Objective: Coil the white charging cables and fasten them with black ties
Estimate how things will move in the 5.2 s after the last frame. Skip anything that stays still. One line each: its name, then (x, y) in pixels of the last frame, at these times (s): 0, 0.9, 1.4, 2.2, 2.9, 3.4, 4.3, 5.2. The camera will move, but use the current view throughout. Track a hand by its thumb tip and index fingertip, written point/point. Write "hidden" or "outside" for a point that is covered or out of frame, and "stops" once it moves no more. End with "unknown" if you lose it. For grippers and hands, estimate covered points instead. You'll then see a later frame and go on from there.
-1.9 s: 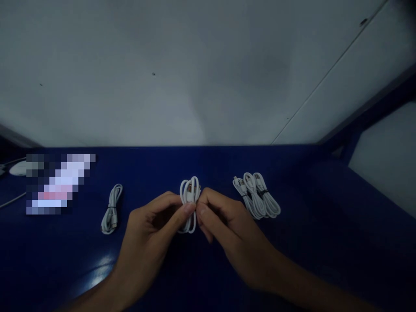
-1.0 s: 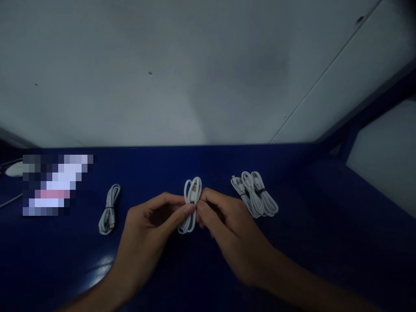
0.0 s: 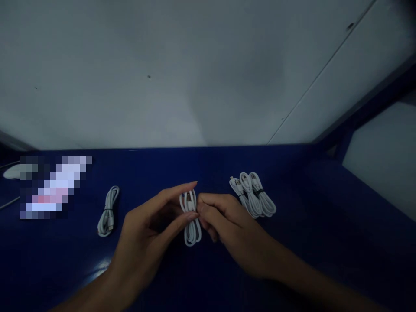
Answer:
left hand: (198, 213)/(197, 186) (196, 207)/(192, 182) (188, 195)/(188, 178) (196, 205)/(194, 181) (199, 212)/(197, 183) (197, 208)/(195, 183) (194, 200)/(193, 183) (196, 208)/(200, 206)
right hand: (199, 205)/(207, 229) (193, 206)/(203, 227) (194, 203)/(197, 222) (202, 208)/(210, 225) (204, 207)/(213, 226) (197, 212)/(211, 229) (197, 207)/(201, 226) (197, 209)/(201, 225)

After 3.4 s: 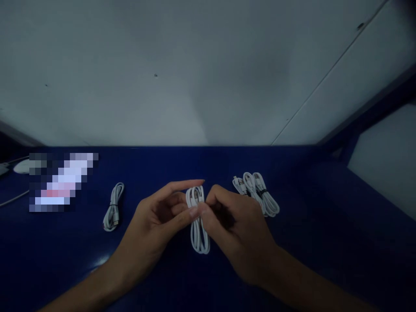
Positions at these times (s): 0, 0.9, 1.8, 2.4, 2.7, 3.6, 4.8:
coiled white charging cable with black tie: (198, 217) (195, 215) (195, 213) (194, 219) (193, 213) (191, 212) (183, 205)
left hand: (201, 206)/(199, 181) (199, 198)/(198, 181) (201, 206)/(204, 204) (200, 203)/(214, 210) (200, 203)/(211, 203) (200, 210)/(204, 206) (190, 207)/(191, 203)
right hand: (202, 210)/(216, 227) (201, 205)/(205, 223) (201, 207)/(205, 223) (200, 210)/(202, 225) (201, 208)/(207, 224) (191, 211)/(208, 226) (192, 207)/(196, 236)

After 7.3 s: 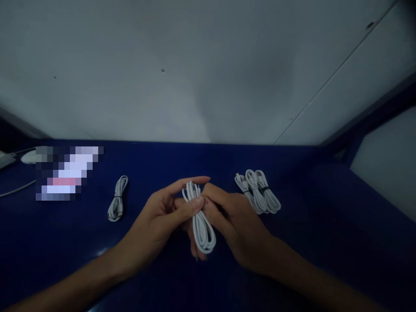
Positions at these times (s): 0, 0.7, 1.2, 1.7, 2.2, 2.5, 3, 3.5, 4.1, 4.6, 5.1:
coiled white charging cable with black tie: (199, 216) (189, 219) (209, 199) (199, 200) (193, 217) (203, 201) (199, 207) (197, 210) (197, 198) (199, 204) (203, 200)
left hand: (206, 198)/(211, 180) (195, 197)/(209, 209) (195, 198)/(202, 180) (201, 201)/(209, 201) (199, 191)/(203, 180) (201, 206)/(207, 189) (202, 197)/(192, 161) (199, 191)/(212, 192) (202, 202)/(203, 211) (199, 191)/(212, 197) (201, 203)/(208, 185)
right hand: (199, 202)/(209, 223) (199, 210)/(204, 227) (210, 190)/(220, 214) (202, 197)/(214, 218) (197, 205)/(206, 226) (204, 188)/(215, 213) (203, 199)/(217, 218) (201, 195)/(214, 219) (202, 192)/(214, 215) (202, 196)/(212, 213) (205, 185)/(215, 210)

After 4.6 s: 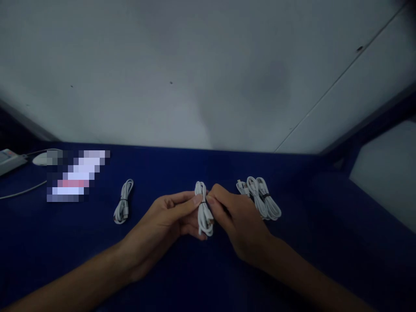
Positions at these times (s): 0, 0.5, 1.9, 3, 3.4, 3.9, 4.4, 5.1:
coiled white charging cable with black tie: (204, 208) (207, 204) (196, 194) (197, 192) (196, 195) (195, 195) (204, 201) (203, 198)
left hand: (205, 196)/(216, 202) (206, 207)/(212, 190) (204, 196)/(206, 205) (201, 201)/(205, 196) (203, 200)/(203, 191) (199, 200)/(204, 189) (206, 205)/(220, 204) (205, 193)/(225, 190)
right hand: (207, 200)/(216, 217) (210, 190)/(219, 214) (210, 190)/(208, 203) (209, 197)/(201, 194) (206, 198)/(196, 194) (198, 192)/(198, 200) (204, 197)/(203, 204) (201, 195)/(198, 208)

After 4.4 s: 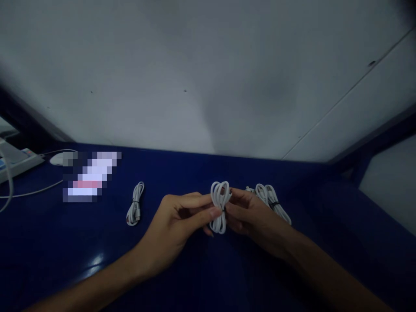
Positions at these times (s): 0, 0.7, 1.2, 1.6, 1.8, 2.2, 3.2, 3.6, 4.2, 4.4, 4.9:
coiled white charging cable with black tie: (220, 206) (219, 203) (217, 204) (215, 205) (215, 203) (218, 200) (220, 216) (219, 217) (221, 221) stops
left hand: (224, 210)/(238, 210) (222, 198)/(241, 196) (226, 201)/(237, 206) (225, 201)/(237, 213) (224, 200)/(236, 203) (221, 199)/(220, 223) (233, 216)/(226, 222) (231, 221)/(227, 220) (222, 226)/(229, 223) (222, 229)/(239, 222) (224, 227)/(234, 220)
right hand: (219, 202)/(217, 209) (217, 200)/(213, 213) (218, 195)/(221, 219) (218, 195)/(221, 217) (218, 195)/(219, 212) (223, 195)/(226, 188) (223, 199)/(233, 227) (223, 197)/(237, 229) (218, 198)/(228, 230) (219, 200)/(229, 232) (227, 196)/(236, 232)

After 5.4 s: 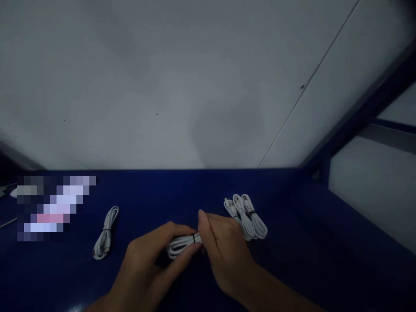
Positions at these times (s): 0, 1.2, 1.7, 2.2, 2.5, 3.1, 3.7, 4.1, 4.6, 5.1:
coiled white charging cable with black tie: (191, 241) (196, 253) (194, 251) (195, 253) (196, 256) (196, 247) (196, 246) (196, 241) (195, 235) (197, 237)
right hand: (198, 213)/(203, 249) (203, 217)/(213, 253) (202, 221)/(213, 256) (201, 221)/(213, 259) (202, 223)/(211, 253) (201, 220)/(214, 252) (208, 221)/(215, 251) (210, 220)/(212, 247) (209, 224)/(207, 246) (207, 225)/(207, 246)

